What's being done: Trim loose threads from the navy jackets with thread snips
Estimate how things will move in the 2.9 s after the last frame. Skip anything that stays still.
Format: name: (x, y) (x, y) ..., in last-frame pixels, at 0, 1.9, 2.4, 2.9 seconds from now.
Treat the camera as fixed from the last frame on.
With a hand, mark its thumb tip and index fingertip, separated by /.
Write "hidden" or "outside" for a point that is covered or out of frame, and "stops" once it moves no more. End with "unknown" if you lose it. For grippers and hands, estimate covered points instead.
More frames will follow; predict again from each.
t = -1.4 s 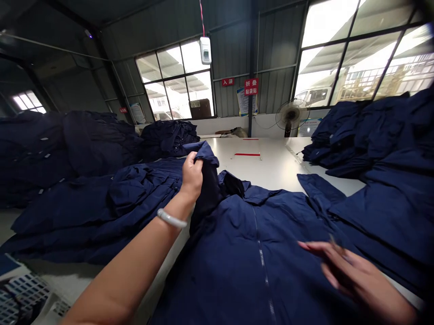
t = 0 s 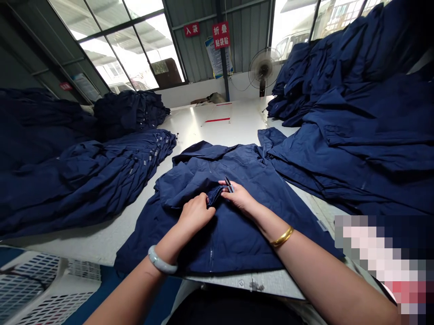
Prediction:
right hand: (221, 195)/(219, 183) (217, 191)/(219, 195) (218, 186)/(217, 191) (218, 184)/(209, 194)

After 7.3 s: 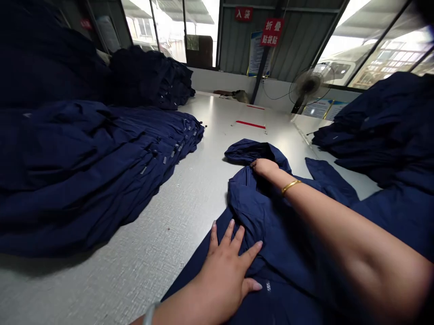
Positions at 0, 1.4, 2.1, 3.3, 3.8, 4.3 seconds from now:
navy hooded jacket: (275, 244) (281, 260) (284, 248) (280, 250) (277, 249) (297, 278)
thread snips: hidden (259, 192) (283, 180) (286, 178) (287, 180) (333, 218)
left hand: (268, 290)/(264, 244) (245, 310)/(264, 272) outside/(280, 309) (237, 312)/(259, 273) (240, 307)/(258, 256) (244, 281)/(250, 240)

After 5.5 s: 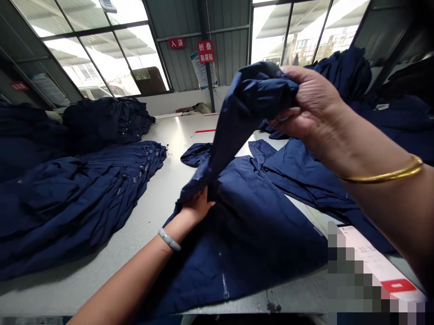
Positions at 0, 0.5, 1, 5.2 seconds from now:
navy hooded jacket: (234, 221) (208, 223) (213, 218) (211, 216)
thread snips: hidden (243, 185) (261, 204) (271, 176)
right hand: (271, 77)/(276, 84) (232, 193)/(239, 198) (250, 213)/(253, 208) (268, 177)/(264, 175)

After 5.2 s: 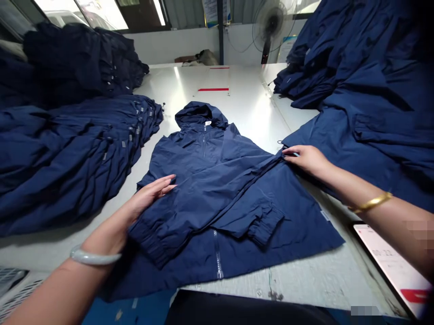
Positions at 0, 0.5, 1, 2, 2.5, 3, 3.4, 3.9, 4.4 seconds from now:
navy hooded jacket: (214, 194) (210, 193) (212, 203) (216, 214) (214, 218) (209, 215) (208, 221) (211, 223) (211, 221)
thread snips: (292, 154) (255, 223) (228, 238) (268, 231) (261, 233) (262, 236) (288, 286) (294, 269) (290, 268)
left hand: (171, 179)/(175, 177) (140, 256)/(154, 214) (195, 238)/(187, 208) (214, 260)/(211, 256) (193, 240)/(194, 238) (186, 223)/(193, 254) (208, 239)/(222, 240) (238, 246)/(245, 248) (246, 246)/(253, 252)
right hand: (287, 156)/(283, 152) (247, 225)/(238, 223) (204, 251)/(210, 226) (264, 242)/(256, 228) (243, 244)/(243, 248) (244, 239)/(242, 240) (250, 268)/(248, 257) (275, 256)/(272, 264) (273, 259)/(273, 267)

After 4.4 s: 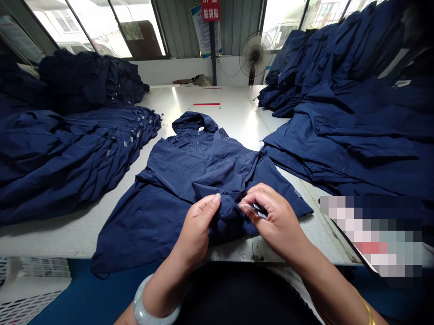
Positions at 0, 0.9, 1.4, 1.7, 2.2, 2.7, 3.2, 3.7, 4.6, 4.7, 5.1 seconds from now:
navy hooded jacket: (197, 181) (196, 187) (195, 182) (195, 177) (194, 178) (194, 178) (192, 176) (192, 174) (190, 170) stops
thread snips: (255, 209) (258, 203) (248, 180) (251, 186) (224, 205) (228, 192) (224, 189) (231, 197) (217, 195) (217, 193) (219, 191)
left hand: (223, 196)/(229, 203) (233, 208)/(234, 201) (239, 211)/(236, 214) (229, 189)/(226, 195) (222, 183)/(222, 189) (217, 215)/(214, 206) (223, 203)/(223, 205) (213, 185)/(211, 190) (217, 177)/(216, 182) (216, 176)/(214, 179) (219, 175)/(219, 178)
right hand: (243, 206)/(242, 211) (246, 210)/(249, 216) (234, 185)/(241, 193) (237, 190)/(238, 196) (214, 217)/(219, 211) (215, 199)/(218, 206) (227, 192)/(220, 193) (229, 202)/(227, 203) (217, 199)/(211, 197) (218, 198)/(213, 197) (219, 193)/(217, 195)

